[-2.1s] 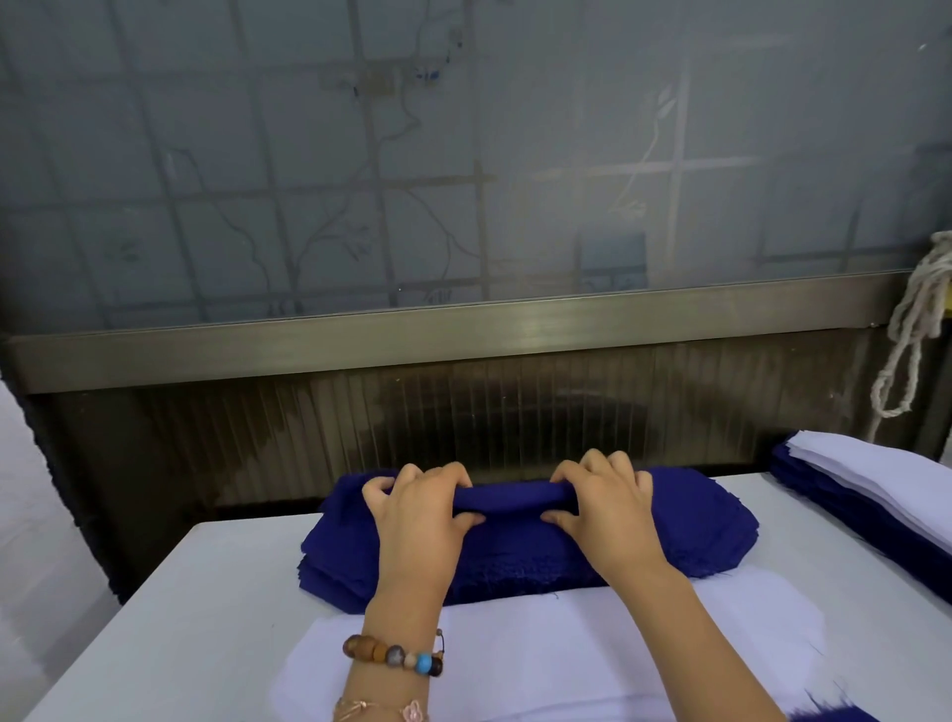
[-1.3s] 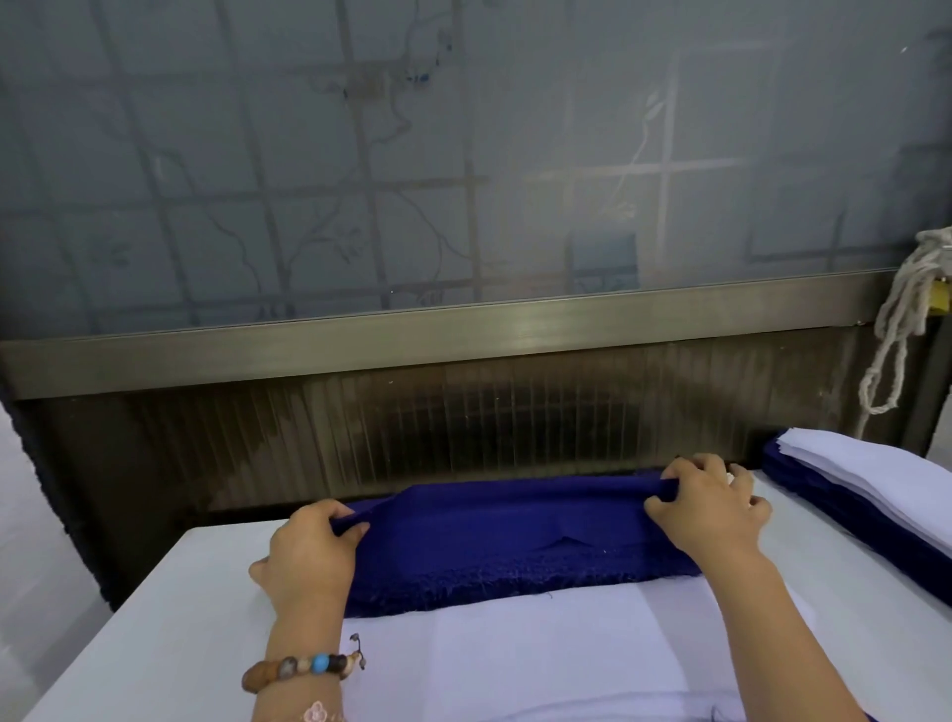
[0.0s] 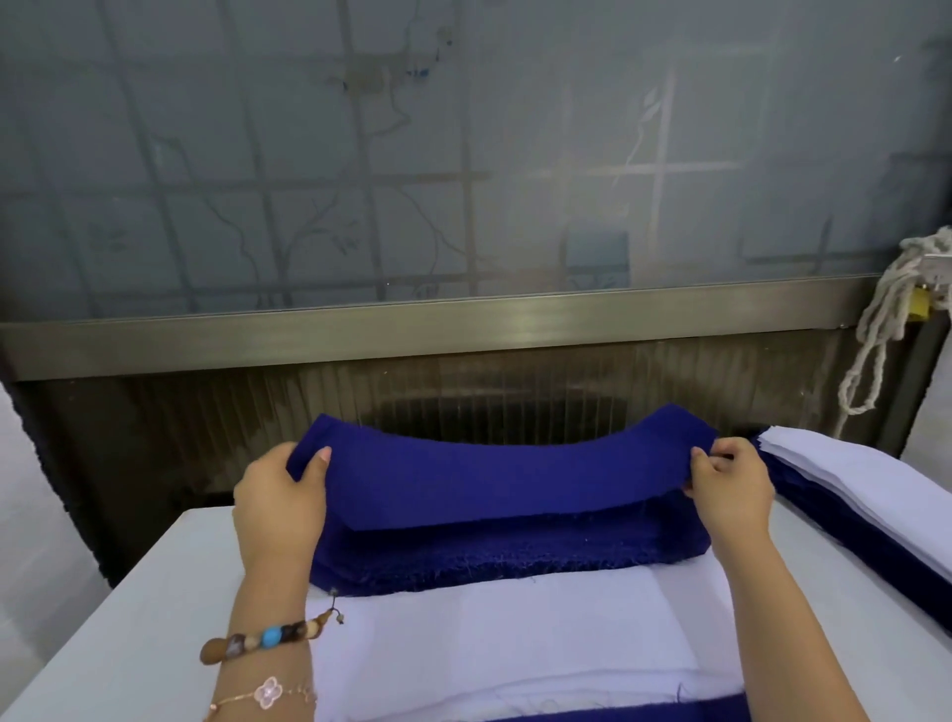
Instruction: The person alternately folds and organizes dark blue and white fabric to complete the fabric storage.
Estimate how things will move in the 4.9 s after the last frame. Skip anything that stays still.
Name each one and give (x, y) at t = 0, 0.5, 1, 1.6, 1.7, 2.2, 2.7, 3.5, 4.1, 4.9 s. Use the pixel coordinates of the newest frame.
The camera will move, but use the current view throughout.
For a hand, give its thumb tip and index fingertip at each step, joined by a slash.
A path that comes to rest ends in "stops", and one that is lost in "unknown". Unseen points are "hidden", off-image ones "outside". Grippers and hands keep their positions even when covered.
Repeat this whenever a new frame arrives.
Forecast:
dark blue fabric piece: (503, 481) (501, 526) (535, 708) outside outside outside outside outside stops
left hand: (320, 447)/(319, 461) (261, 527)/(261, 560) outside outside outside outside outside (470, 613)/(479, 592) (483, 604)/(482, 563) (473, 624)/(487, 619)
right hand: (699, 448)/(704, 447) (751, 503)/(757, 502) (848, 688)/(865, 713) (803, 672)/(834, 709) (819, 682)/outside (831, 706)/outside (857, 718)/(864, 705) (540, 600)/(516, 594) (509, 609)/(509, 586) (520, 604)/(514, 582)

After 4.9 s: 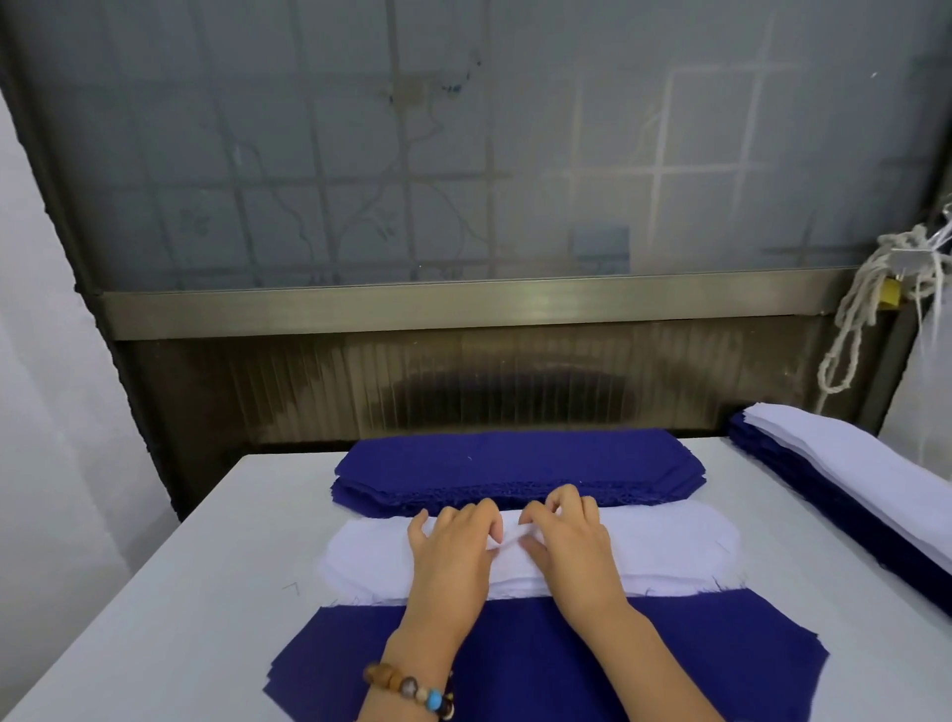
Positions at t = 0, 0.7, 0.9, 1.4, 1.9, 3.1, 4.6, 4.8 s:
white fabric piece: (518, 545) (514, 543) (518, 546) (530, 543) (532, 542) (534, 619) (538, 653) (539, 653)
left hand: (484, 539)/(496, 533) (409, 523)/(392, 531) (389, 529)/(363, 530) (379, 530)/(357, 535) (378, 528)/(357, 535) (327, 601)/(323, 617) (299, 620)/(297, 632) (298, 624)/(298, 635)
right hand: (523, 526)/(519, 511) (565, 514)/(574, 498) (617, 516)/(618, 505) (686, 520)/(705, 512) (692, 502)/(723, 507) (749, 562)/(749, 569) (792, 608)/(777, 578) (799, 600)/(785, 576)

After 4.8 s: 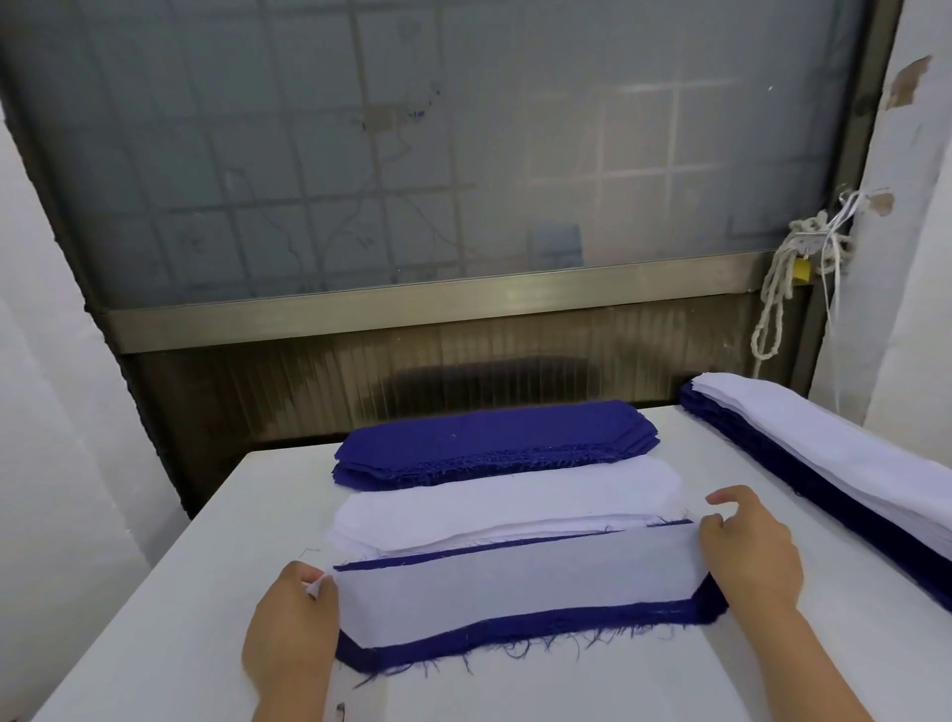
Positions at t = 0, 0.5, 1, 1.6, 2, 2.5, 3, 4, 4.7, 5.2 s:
left hand: (316, 575)/(317, 585) (319, 573)/(318, 587) (317, 573)/(316, 587) (399, 518)/(399, 500) (468, 484)/(468, 477) (463, 484)/(458, 461) (465, 487)/(462, 471) (468, 488)/(461, 486) (423, 492)/(407, 485) (408, 498)/(394, 491)
right hand: (724, 521)/(714, 504) (709, 521)/(705, 506) (717, 533)/(709, 513) (598, 502)/(581, 490) (507, 490)/(503, 490) (497, 489)/(501, 478) (498, 490)/(497, 477) (507, 486)/(496, 462) (530, 477)/(527, 467) (604, 476)/(607, 465)

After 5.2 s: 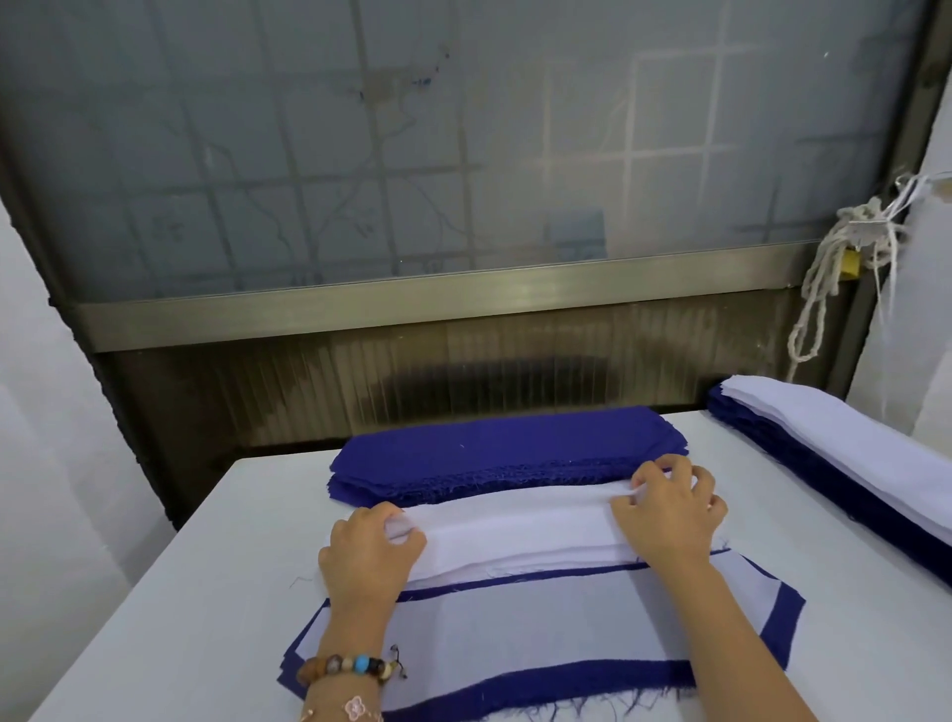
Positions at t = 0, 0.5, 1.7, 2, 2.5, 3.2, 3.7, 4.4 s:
white fabric piece: (518, 524) (513, 517) (520, 505) (521, 504) (532, 582) (534, 616) stops
left hand: (412, 520)/(396, 510) (367, 526)/(342, 524) (343, 501)/(349, 518) (343, 495)/(352, 503) (331, 560)/(336, 577) (326, 592)/(326, 613) (320, 598)/(310, 610) (312, 620)/(310, 602)
right hand: (631, 494)/(633, 482) (653, 489)/(644, 467) (700, 459)/(702, 455) (720, 468)/(704, 467) (743, 538)/(726, 533) (714, 535)/(733, 546) (720, 541)/(737, 558) (751, 559)/(741, 540)

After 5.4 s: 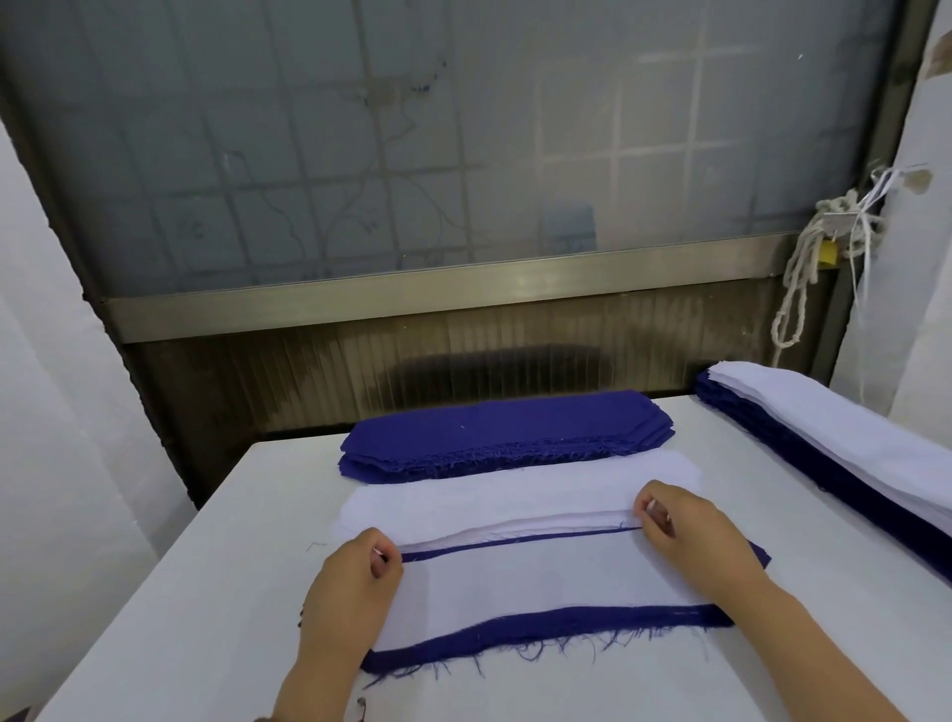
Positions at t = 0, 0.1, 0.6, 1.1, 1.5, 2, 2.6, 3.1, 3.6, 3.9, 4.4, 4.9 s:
dark blue fabric piece: (506, 426) (506, 426) (506, 426) (506, 426) (506, 426) (500, 429) (500, 429) (495, 424) (495, 426) (490, 427) (498, 435) (508, 544)
left hand: (389, 552)/(393, 565) (398, 526)/(400, 531) (435, 434)/(431, 413) (423, 427)/(424, 428) (419, 431)/(362, 423) (358, 439)/(350, 435) (354, 438)/(358, 426) (342, 427)/(347, 428) (348, 433)/(355, 437) (354, 435)/(350, 432) (345, 436)/(347, 453) (315, 536)/(315, 551)
right hand: (646, 516)/(643, 521) (629, 499)/(624, 499) (523, 436)/(514, 412) (503, 416)/(507, 407) (505, 418)/(511, 405) (506, 419)/(513, 413) (506, 417)/(512, 411) (506, 420)/(513, 381) (617, 405)/(636, 402) (617, 403)/(634, 408) (655, 403)/(653, 414) (699, 499)/(713, 535)

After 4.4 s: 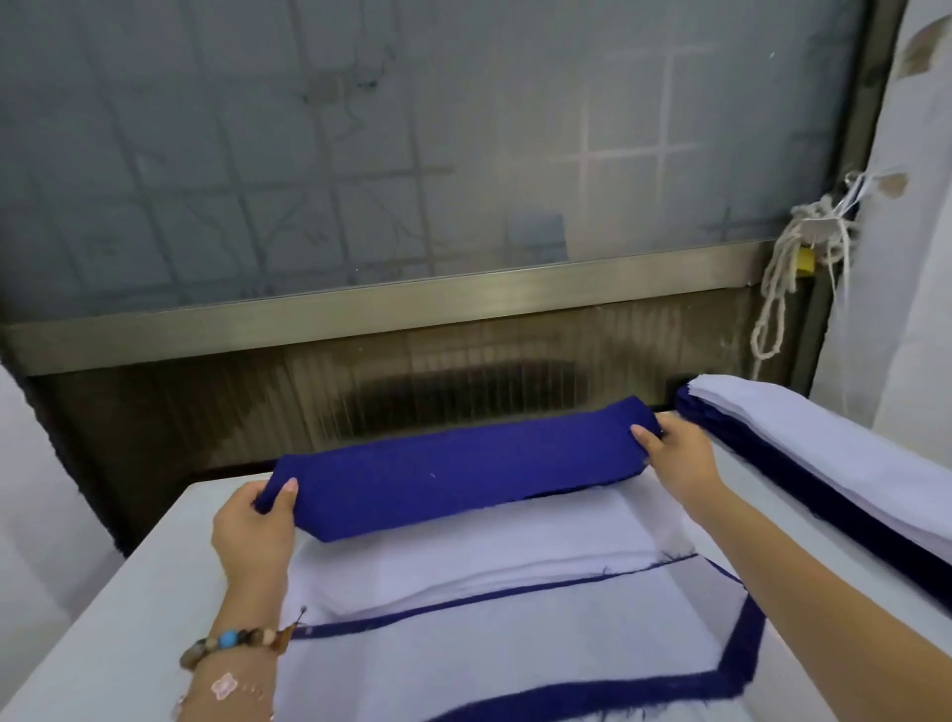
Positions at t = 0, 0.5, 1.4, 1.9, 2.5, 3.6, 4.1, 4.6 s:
dark blue fabric piece: (464, 470) (475, 605) (493, 659) (493, 657) (503, 660) stops
left hand: (287, 480)/(290, 499) (244, 609)/(242, 629) (257, 655)/(261, 653) (265, 666)/(249, 651) (244, 677)/(252, 642) (412, 481)/(408, 451) (417, 438)/(405, 425) (421, 441)/(412, 434)
right hand: (636, 426)/(634, 439) (689, 538)/(707, 580) (711, 569)/(702, 553) (731, 585)/(700, 561) (730, 570)/(703, 556) (499, 463)/(483, 434) (459, 439)/(465, 421) (458, 443)/(465, 434)

